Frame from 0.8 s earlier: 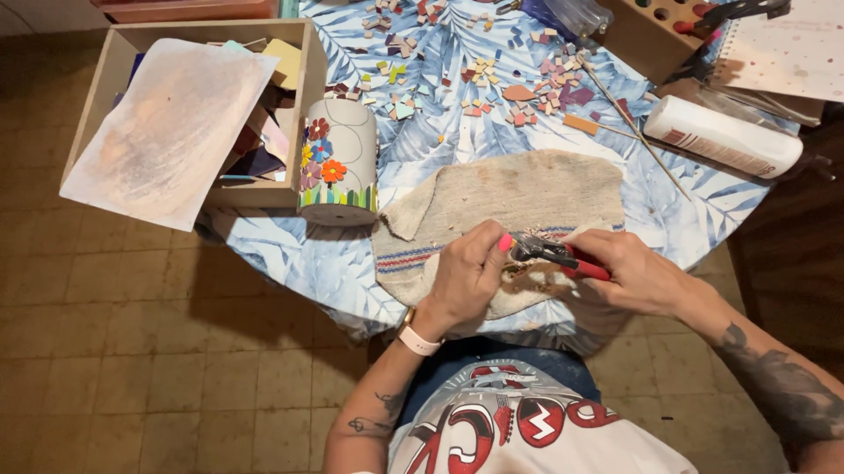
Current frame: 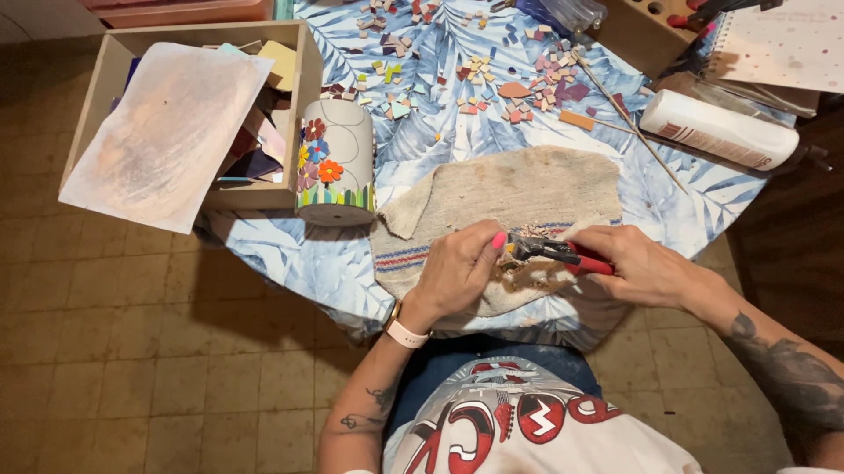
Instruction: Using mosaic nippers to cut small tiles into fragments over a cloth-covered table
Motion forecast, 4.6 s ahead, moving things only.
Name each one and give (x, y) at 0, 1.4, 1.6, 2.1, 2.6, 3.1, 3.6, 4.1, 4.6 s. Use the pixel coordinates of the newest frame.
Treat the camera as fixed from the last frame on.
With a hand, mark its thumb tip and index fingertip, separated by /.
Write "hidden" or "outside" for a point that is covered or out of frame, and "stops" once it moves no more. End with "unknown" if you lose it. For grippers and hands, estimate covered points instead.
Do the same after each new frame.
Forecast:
right hand: (593, 274)/(567, 256) (581, 281)/(568, 255) (582, 274)/(571, 255) (569, 282)/(556, 255) (558, 286)/(550, 252) (560, 286)/(551, 253) (563, 285)/(551, 256) (564, 287)/(553, 259) (568, 286)/(560, 263)

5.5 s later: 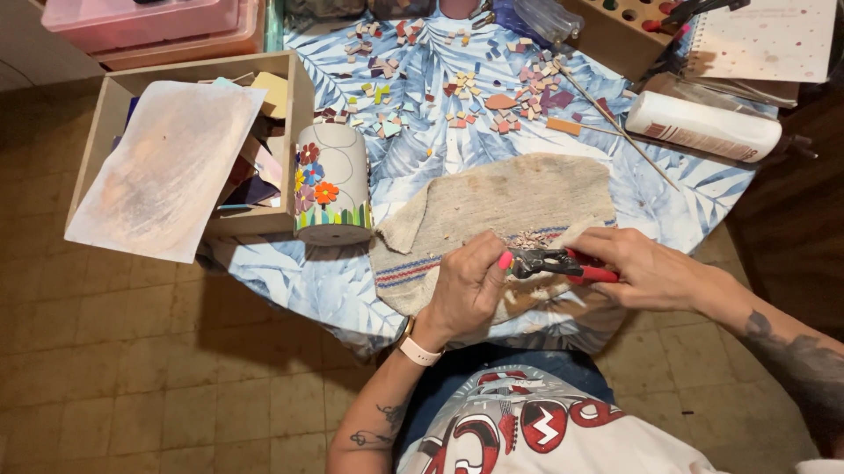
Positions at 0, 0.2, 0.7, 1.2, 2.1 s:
red-handled mosaic nippers: (567, 266) (568, 265) (601, 222) (552, 171) (552, 171)
left hand: (507, 257)/(499, 274) (507, 255)/(503, 273) (498, 240)/(490, 262) (467, 209)/(468, 230) (433, 196)/(445, 208)
right hand: (597, 287)/(558, 253) (598, 286)/(565, 260) (587, 243)/(606, 196) (499, 232)/(480, 207) (444, 157)/(435, 140)

